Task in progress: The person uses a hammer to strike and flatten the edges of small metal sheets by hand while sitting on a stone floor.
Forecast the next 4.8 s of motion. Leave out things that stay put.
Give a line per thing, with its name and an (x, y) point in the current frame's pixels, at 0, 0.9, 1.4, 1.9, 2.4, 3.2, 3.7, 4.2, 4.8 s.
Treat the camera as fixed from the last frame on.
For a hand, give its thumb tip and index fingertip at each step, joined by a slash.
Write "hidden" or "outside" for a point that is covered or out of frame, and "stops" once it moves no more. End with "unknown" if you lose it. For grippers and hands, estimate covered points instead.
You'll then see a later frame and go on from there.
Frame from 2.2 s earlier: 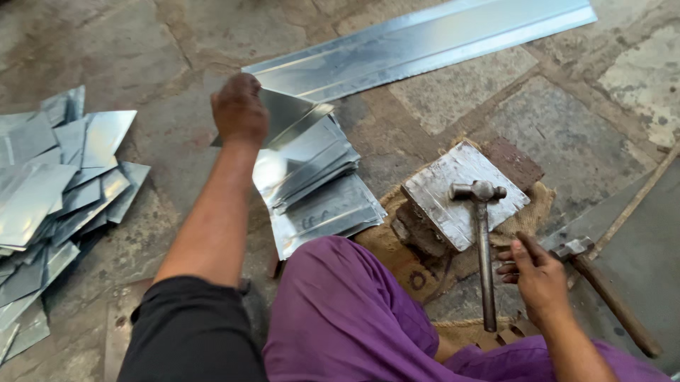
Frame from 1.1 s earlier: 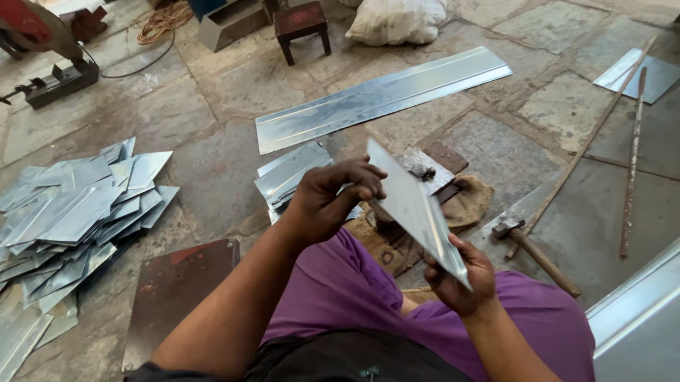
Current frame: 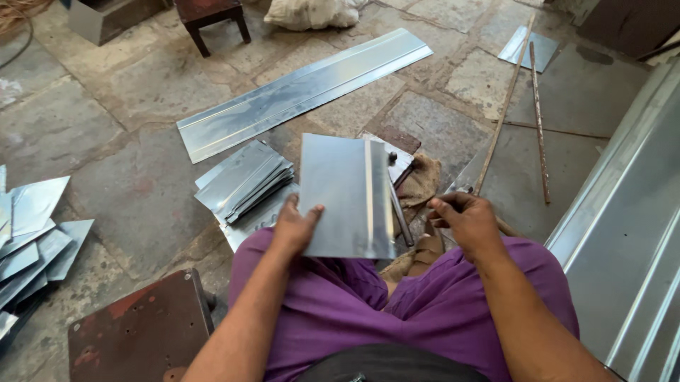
small ridged metal sheet: (345, 196) (320, 189) (324, 190) (332, 191) (332, 190) (335, 193) (336, 191) stops
ball-peen hammer with metal handle: (394, 197) (394, 197) (384, 191) (497, 106) (405, 135) (435, 109) (389, 176) (495, 140) (510, 97)
left hand: (322, 202)/(300, 191) (299, 197)/(286, 195) (305, 197)/(292, 192) (312, 197)/(291, 177) (311, 195)/(294, 173) (315, 197)/(296, 178) (315, 197)/(297, 178) (316, 195)/(298, 180) (312, 191)/(303, 180)
right hand: (433, 205)/(431, 204) (422, 159)/(405, 169) (380, 215)/(385, 219) (457, 129)/(474, 122) (416, 174)/(419, 170) (421, 163)/(426, 165) (393, 195)/(404, 190) (464, 164)/(445, 150) (513, 141)/(487, 125)

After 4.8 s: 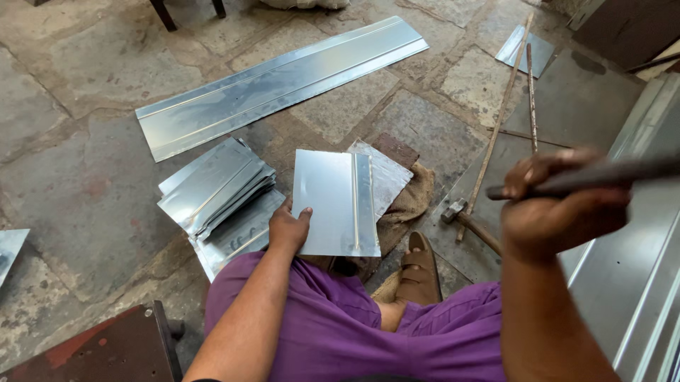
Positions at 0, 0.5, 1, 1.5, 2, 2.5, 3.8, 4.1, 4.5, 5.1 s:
small ridged metal sheet: (336, 203) (331, 200) (329, 202) (327, 196) (324, 195) (323, 192) (320, 191) stops
ball-peen hammer with metal handle: (627, 172) (481, 124) (403, 196) (466, 191) (597, 144) (454, 136) (422, 176) (551, 188) (443, 161) (409, 206)
left hand: (309, 208)/(297, 193) (305, 206)/(287, 191) (303, 207)/(288, 191) (301, 207)/(288, 191) (301, 204)/(287, 189) (300, 203)/(287, 189) (295, 200)/(280, 186) (296, 200)/(281, 186) (299, 198)/(282, 187) (301, 198)/(281, 201)
right hand: (597, 211)/(550, 176) (482, 166)/(471, 173) (406, 215)/(408, 216) (434, 218)/(434, 201) (537, 189)/(526, 169) (457, 176)/(458, 174) (427, 204)/(432, 189) (492, 229)/(486, 216) (449, 206)/(449, 186) (424, 241)/(430, 224)

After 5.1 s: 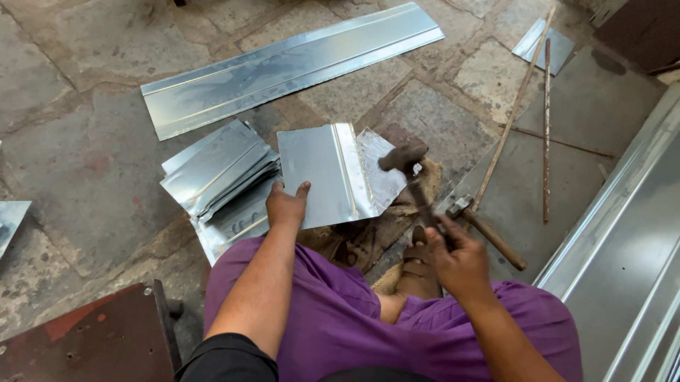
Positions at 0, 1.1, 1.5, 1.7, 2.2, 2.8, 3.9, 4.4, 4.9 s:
small ridged metal sheet: (325, 176) (359, 130) (371, 139) (341, 185) (344, 206) stops
ball-peen hammer with metal handle: (419, 198) (445, 247) (452, 239) (463, 221) (640, 183) (611, 152) (514, 120) (432, 169) (422, 181)
left hand: (308, 184)/(287, 186) (327, 162)/(320, 153) (320, 140)/(312, 142) (311, 164)/(293, 166) (318, 182)/(300, 182) (317, 181)/(297, 183) (313, 180)/(296, 186) (313, 182)/(303, 180) (311, 181)/(301, 180)
right hand: (431, 235)/(438, 218) (439, 244)/(441, 255) (444, 244)/(443, 250) (456, 234)/(450, 242) (578, 191)/(587, 177) (515, 180)/(524, 168) (490, 165)/(494, 165) (430, 196)/(437, 181) (419, 196)/(429, 182)

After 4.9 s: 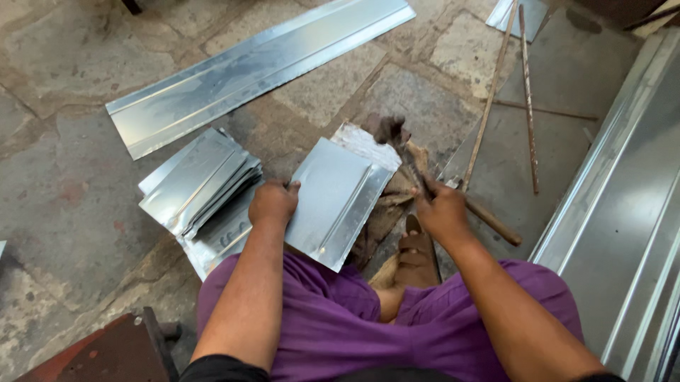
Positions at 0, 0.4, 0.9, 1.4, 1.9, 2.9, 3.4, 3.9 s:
small ridged metal sheet: (333, 203) (336, 202) (338, 203) (337, 203) (337, 203) (336, 203) (335, 204) (338, 180)
ball-peen hammer with metal handle: (412, 170) (447, 162) (492, 141) (481, 124) (464, 110) (436, 137) (423, 171) (464, 225)
left hand: (298, 182)/(288, 182) (301, 182)/(289, 183) (303, 182)/(289, 184) (301, 181)/(291, 182) (300, 181)/(290, 186) (299, 181)/(290, 184) (299, 181)/(287, 185) (295, 164)/(289, 167)
right hand: (411, 185)/(420, 169) (431, 183)/(439, 165) (461, 177)/(471, 156) (464, 172)/(473, 153) (463, 160)/(465, 141) (439, 176)/(444, 158) (427, 194)/(432, 179) (461, 239)/(458, 241)

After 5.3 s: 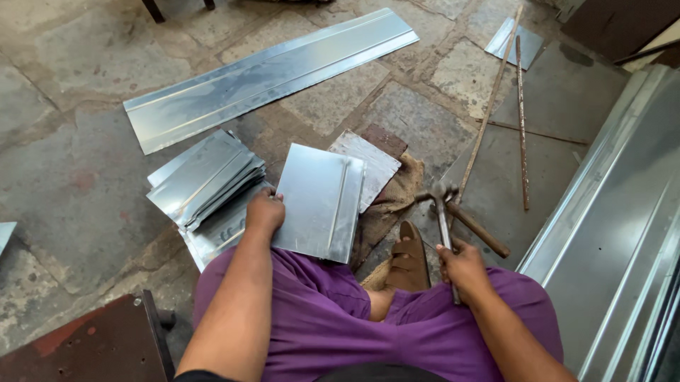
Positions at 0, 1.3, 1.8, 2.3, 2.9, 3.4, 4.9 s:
small ridged metal sheet: (317, 203) (326, 192) stops
ball-peen hammer with metal handle: (445, 236) (468, 154) (517, 89) (438, 106) (422, 124) (392, 185) (507, 113)
left hand: (283, 191)/(278, 189) (308, 187)/(286, 179) stops
right hand: (436, 244)/(437, 245) (435, 176)/(438, 180) (474, 132)/(483, 121) (433, 148)/(443, 139) (424, 164)/(433, 153) (396, 206)/(403, 192) (468, 158)/(467, 159)

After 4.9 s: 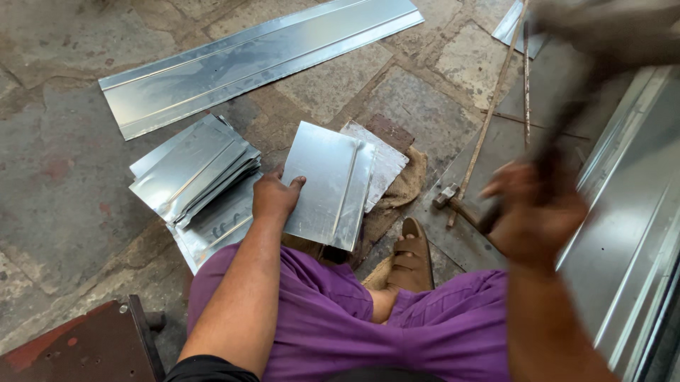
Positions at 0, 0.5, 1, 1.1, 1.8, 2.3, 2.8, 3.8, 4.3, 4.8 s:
ball-peen hammer with metal handle: (568, 117) (416, 176) (440, 181) (404, 185) (416, 176) (434, 190) (611, 158) (441, 155) (400, 202) (552, 180)
right hand: (514, 168)/(509, 167) (412, 183)/(419, 169) (427, 182)/(434, 166) (398, 194)/(407, 174) (412, 187)/(422, 169) (422, 192)/(426, 191) (531, 165)/(533, 153) (435, 179)/(443, 166) (402, 208)/(411, 192) (463, 193)/(475, 177)

